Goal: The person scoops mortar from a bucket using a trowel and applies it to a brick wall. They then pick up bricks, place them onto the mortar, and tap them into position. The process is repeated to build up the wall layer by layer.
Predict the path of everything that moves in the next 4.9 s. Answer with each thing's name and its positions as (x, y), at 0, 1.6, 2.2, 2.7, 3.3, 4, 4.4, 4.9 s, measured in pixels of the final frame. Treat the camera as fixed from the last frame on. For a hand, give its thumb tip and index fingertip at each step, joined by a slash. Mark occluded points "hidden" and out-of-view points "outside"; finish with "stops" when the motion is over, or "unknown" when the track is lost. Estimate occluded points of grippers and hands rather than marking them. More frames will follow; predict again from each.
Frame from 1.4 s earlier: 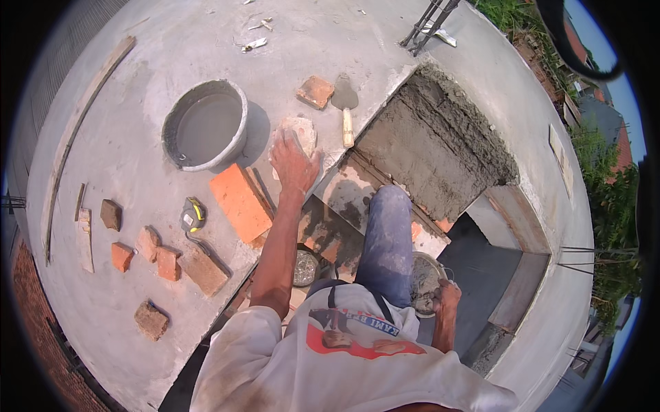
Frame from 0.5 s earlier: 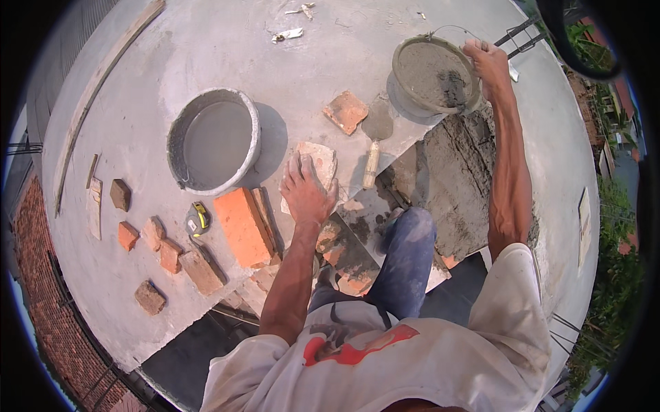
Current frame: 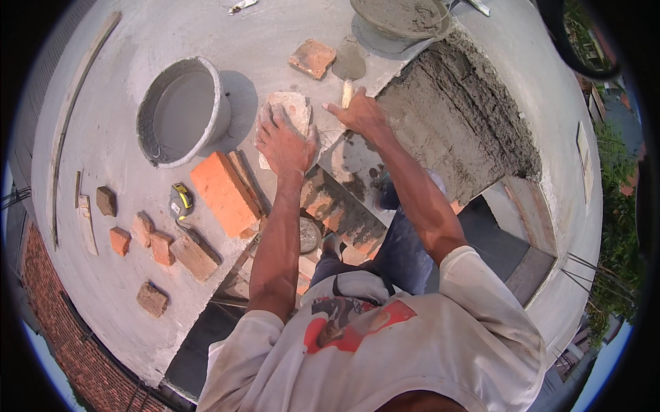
mortar bucket with wire handle: (307, 234) (302, 235) (317, 234) (372, 183) (372, 176) stops
trowel with wooden handle: (349, 76) hidden (448, 279) (444, 270) (456, 237) (382, 190) (374, 185) (376, 187)
left hand: (311, 128)/(276, 106) (303, 243)/(283, 237) (325, 240)/(318, 247) (379, 187)/(376, 192) (378, 165)/(374, 148) (380, 99)/(371, 72) stops
right hand: (332, 110)/(363, 97) (436, 320)/(441, 320) (426, 311)/(429, 313) (417, 300)/(419, 304) (449, 243)/(452, 241) (386, 194)/(393, 195) (375, 191)/(385, 197) (379, 194)/(380, 196)

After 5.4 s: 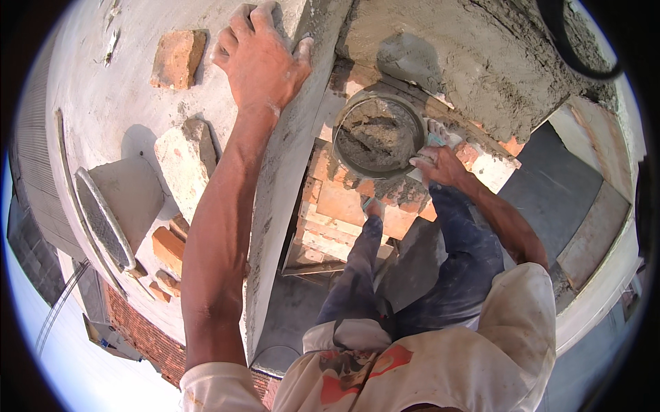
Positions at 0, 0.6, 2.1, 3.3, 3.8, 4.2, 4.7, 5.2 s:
trowel with wooden handle: (397, 152) (438, 56) (391, 143) (476, 121) (459, 86) (423, 60) (410, 59) (465, 88)
right hand: (414, 162)/(418, 156) (459, 98)/(466, 84) (398, 154)/(410, 150) (481, 131)/(490, 123) (457, 103)/(450, 119) (406, 79)/(409, 91) (417, 90)/(425, 84) (457, 117)/(468, 112)

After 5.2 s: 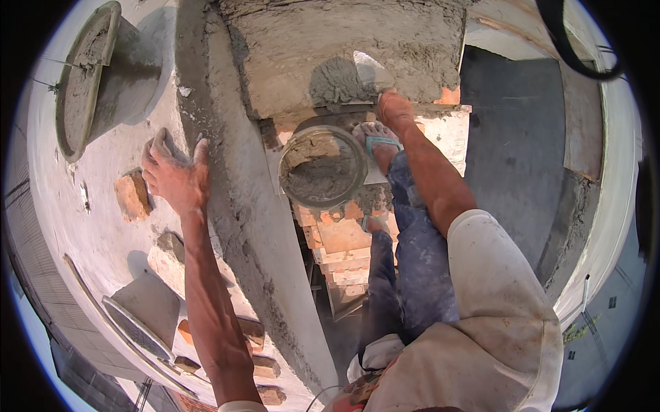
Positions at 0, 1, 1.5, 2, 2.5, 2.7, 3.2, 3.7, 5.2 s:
trowel with wooden handle: (372, 76) (427, 96) (291, 83) (352, 71) (421, 80) (428, 105) (290, 101) (413, 90) (332, 180)
right hand: (381, 106)/(388, 94) (424, 107)/(428, 117) (289, 110)/(296, 94) (353, 98)/(366, 88) (421, 109)/(431, 106) (434, 111)/(441, 115) (322, 90)/(324, 84) (443, 84)/(437, 80) (338, 196)/(345, 199)

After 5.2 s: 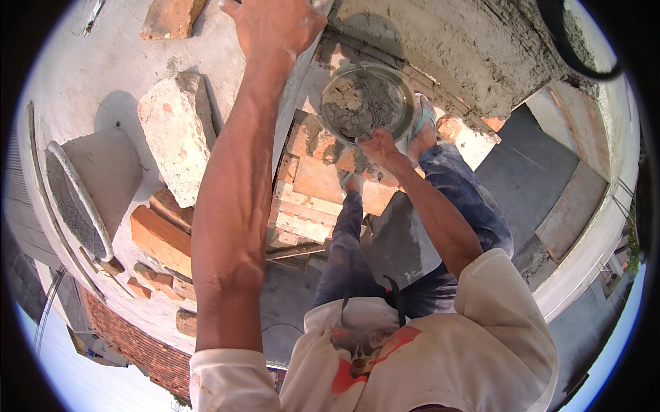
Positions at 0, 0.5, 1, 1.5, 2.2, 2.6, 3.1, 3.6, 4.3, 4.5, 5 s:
trowel with wooden handle: (359, 124) (352, 117) (439, 119) (515, 124) (489, 100) (474, 87) (494, 109) (424, 49) (494, 98) (505, 120) (463, 110)
left hand: outside (301, 1)/outside (286, 5)/outside (277, 5)/outside (273, 5)/outside (279, 4)/outside (283, 7)/outside (280, 6)/outside (273, 4)/outside (284, 3)/outside outside
right hand: (357, 141)/(361, 147) (351, 139)/(354, 148) (435, 147)/(430, 149) (496, 128)/(493, 130) (481, 109)/(472, 110) (473, 114)/(474, 115) (479, 121)/(481, 124) (416, 64)/(412, 71) (491, 120)/(492, 122) (490, 128)/(487, 131) (466, 137)/(469, 134)

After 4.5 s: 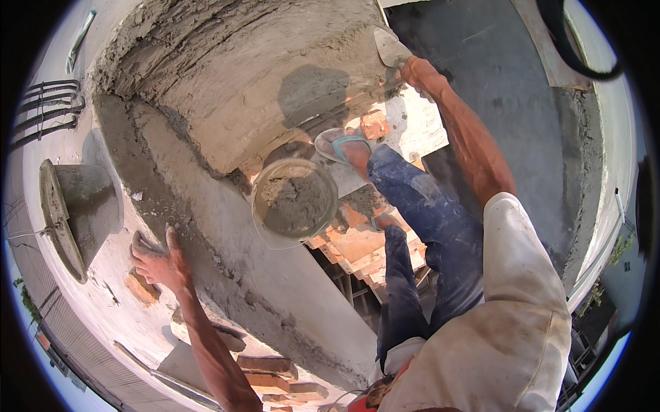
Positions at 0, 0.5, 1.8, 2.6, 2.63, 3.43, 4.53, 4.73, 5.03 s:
trowel with wooden handle: (392, 50) (364, 88) (364, 67) (378, 72) (377, 69) (299, 200) stops
whole orange brick: (267, 383) (267, 383) (267, 383) (267, 383) (267, 383) (267, 383) (270, 402) (254, 319) (212, 174)
left hand: (166, 237)/(132, 244) (159, 247)/(126, 254) (159, 248)/(126, 256) (164, 247)/(131, 253) (165, 246)/(132, 252) (170, 223)/(139, 229) (273, 408)/(251, 401) (272, 328)/(229, 329) (224, 172)/(188, 184)
right hand: (391, 76)/(395, 79) (392, 104)/(391, 98) (384, 92)/(395, 95) (386, 90)/(393, 105) (383, 87)/(389, 103) (329, 181)/(318, 172) (342, 231)/(338, 219) (335, 245)/(334, 237) (346, 266)/(341, 258)

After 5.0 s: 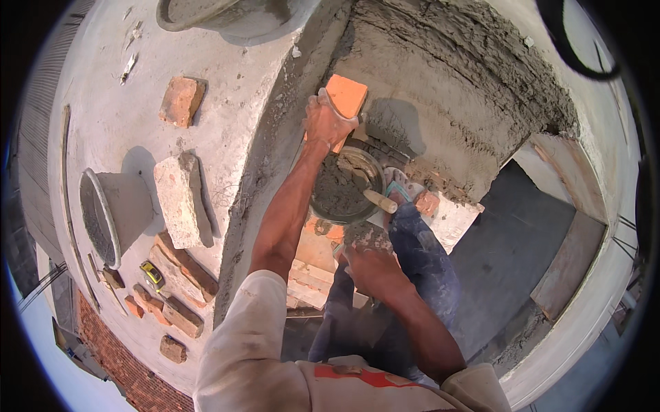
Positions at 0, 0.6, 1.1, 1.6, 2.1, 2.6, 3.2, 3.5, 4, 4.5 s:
whole orange brick: (340, 106) (347, 82) (353, 83) (349, 86) (344, 81) (341, 88) stops
whitish mortar-coated brick: (184, 200) (184, 200) (184, 200) (184, 200) (184, 200) (184, 200) (194, 235) (329, 214) (351, 236) (393, 170)
left hand: (354, 119)/(321, 88) (352, 93)/(342, 67) (355, 80)/(354, 67) (352, 83)/(351, 63) (344, 89)/(354, 72) (210, 197)/(151, 187) (165, 267)/(187, 221) (276, 210)/(313, 197) (344, 186)/(369, 205) (404, 208)/(362, 159)
right hand: (355, 267)/(354, 258) (367, 276)/(368, 258) (366, 279)/(366, 260) (367, 279)/(365, 260) (362, 265)/(362, 247) (358, 258)/(359, 238) (309, 272)/(303, 242) (374, 209)/(363, 186) (387, 250)/(350, 195) (415, 183)/(388, 164)

